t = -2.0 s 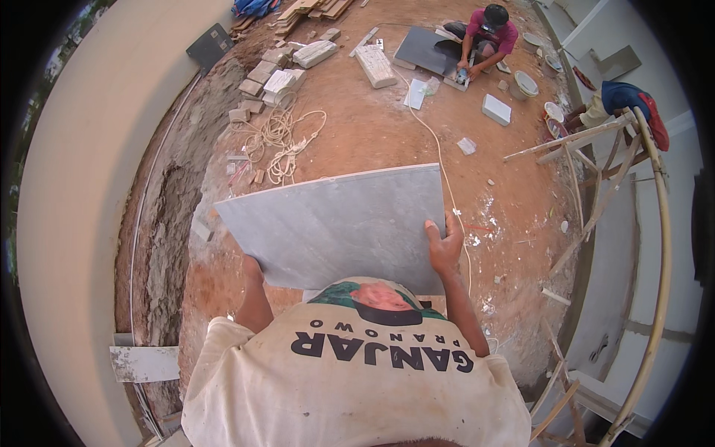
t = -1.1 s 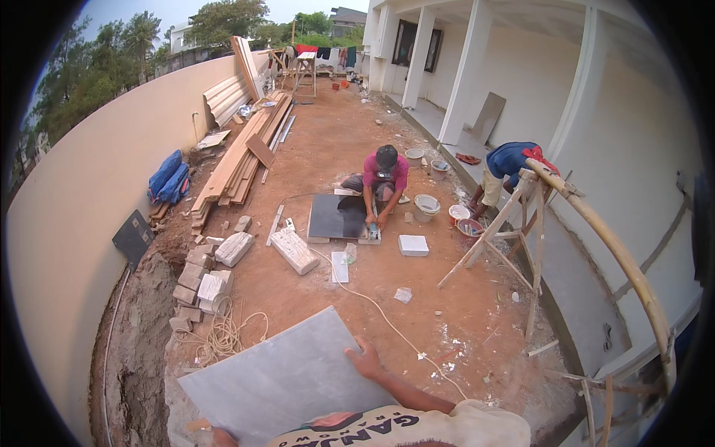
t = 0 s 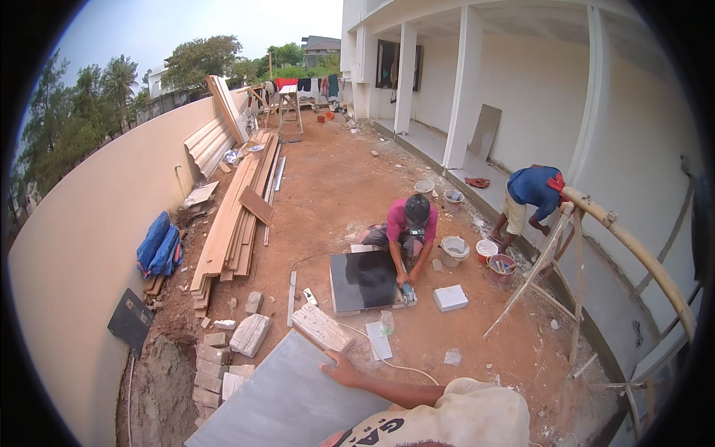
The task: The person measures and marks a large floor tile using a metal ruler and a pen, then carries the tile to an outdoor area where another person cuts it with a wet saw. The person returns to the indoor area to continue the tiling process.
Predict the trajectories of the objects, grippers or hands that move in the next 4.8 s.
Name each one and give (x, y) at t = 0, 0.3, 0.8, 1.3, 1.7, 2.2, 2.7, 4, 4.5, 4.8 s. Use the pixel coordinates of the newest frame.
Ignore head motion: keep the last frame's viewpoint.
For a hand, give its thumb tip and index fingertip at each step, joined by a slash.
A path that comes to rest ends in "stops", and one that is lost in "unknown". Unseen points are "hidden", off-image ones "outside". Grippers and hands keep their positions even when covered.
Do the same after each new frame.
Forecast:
large grey floor tile: (285, 405) (266, 394) (254, 360) (250, 341) (235, 345) (233, 354) (235, 356) (232, 356) (231, 330) (231, 330)
left hand: (222, 444)/outside outside (206, 433)/(219, 440) (204, 400)/(215, 409) (196, 386)/(203, 394) (200, 386)/(205, 392) (202, 388)/(207, 394) (214, 387)/(213, 395) (228, 345)/(227, 352) (213, 346)/(212, 352)
right hand: (321, 367)/(325, 353) (306, 345)/(308, 335) (286, 304)/(285, 303) (282, 295)/(282, 296) (267, 310)/(269, 311) (263, 326)/(265, 328) (263, 330)/(266, 331) (292, 349)/(298, 349) (305, 352)/(313, 356) (304, 348)/(312, 349)

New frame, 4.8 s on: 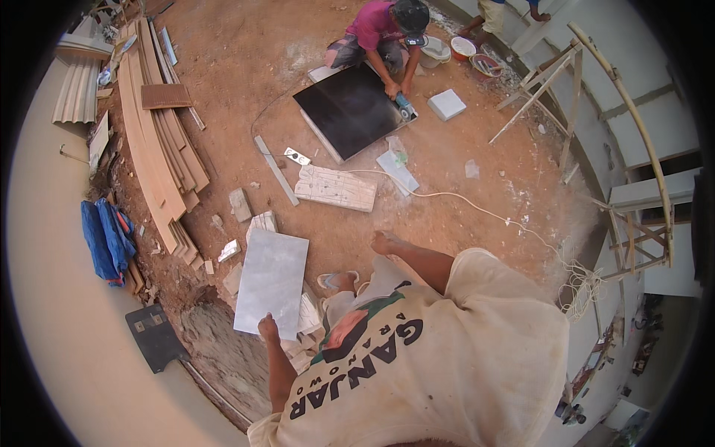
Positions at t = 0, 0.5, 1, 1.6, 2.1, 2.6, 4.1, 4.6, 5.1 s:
left hand: (269, 312)/(274, 320) (320, 295)/(320, 303) (313, 264)/(306, 268) (314, 252)/(305, 255) (309, 258)/(301, 264) (303, 269)/(303, 267) (402, 258)/(400, 255) (457, 259)/(452, 252) (532, 287)/(528, 276)
right hand: (372, 244)/(375, 237) (435, 261)/(437, 256) (435, 271)/(436, 271) (427, 278)/(427, 278) (425, 281)/(425, 283) (429, 279)/(431, 278) (466, 331)/(463, 331) (492, 349)/(489, 349) (473, 363)/(470, 363)

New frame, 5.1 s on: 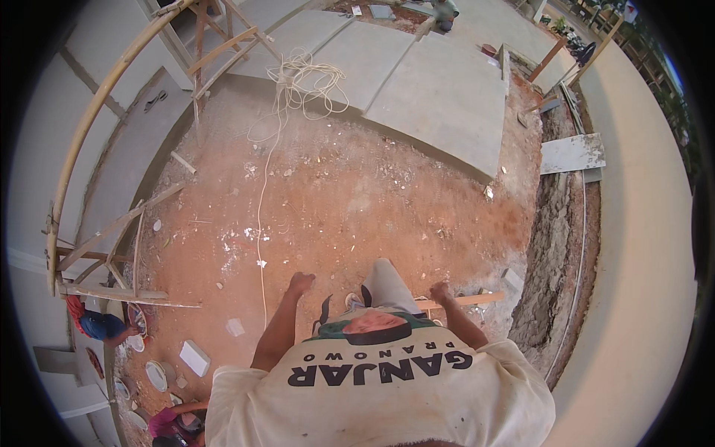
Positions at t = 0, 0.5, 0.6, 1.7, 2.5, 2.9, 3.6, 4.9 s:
left hand: (313, 277)/(303, 281) (297, 235)/(293, 244) (286, 216)/(287, 219) (291, 68)/(289, 74) (304, 53)/(302, 57) (298, 26)/(296, 30) (286, 6)/(284, 7) outside
right hand: (429, 293)/(430, 292) (420, 226)/(422, 230) (401, 172)/(403, 175) (396, 114)/(396, 115) (348, 4)/(349, 6) outside/(347, 2) outside outside

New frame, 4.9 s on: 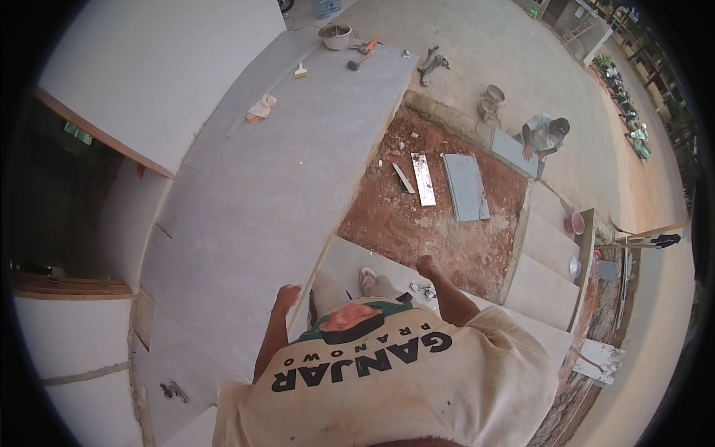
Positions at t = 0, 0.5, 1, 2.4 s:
left hand: (290, 293)/(288, 298) (265, 283)/(267, 286) (227, 160)/(224, 168) (257, 86)/(252, 90)
right hand: (404, 268)/(406, 269) (355, 202)/(355, 202) (337, 158)/(340, 163) (351, 78)/(354, 84)

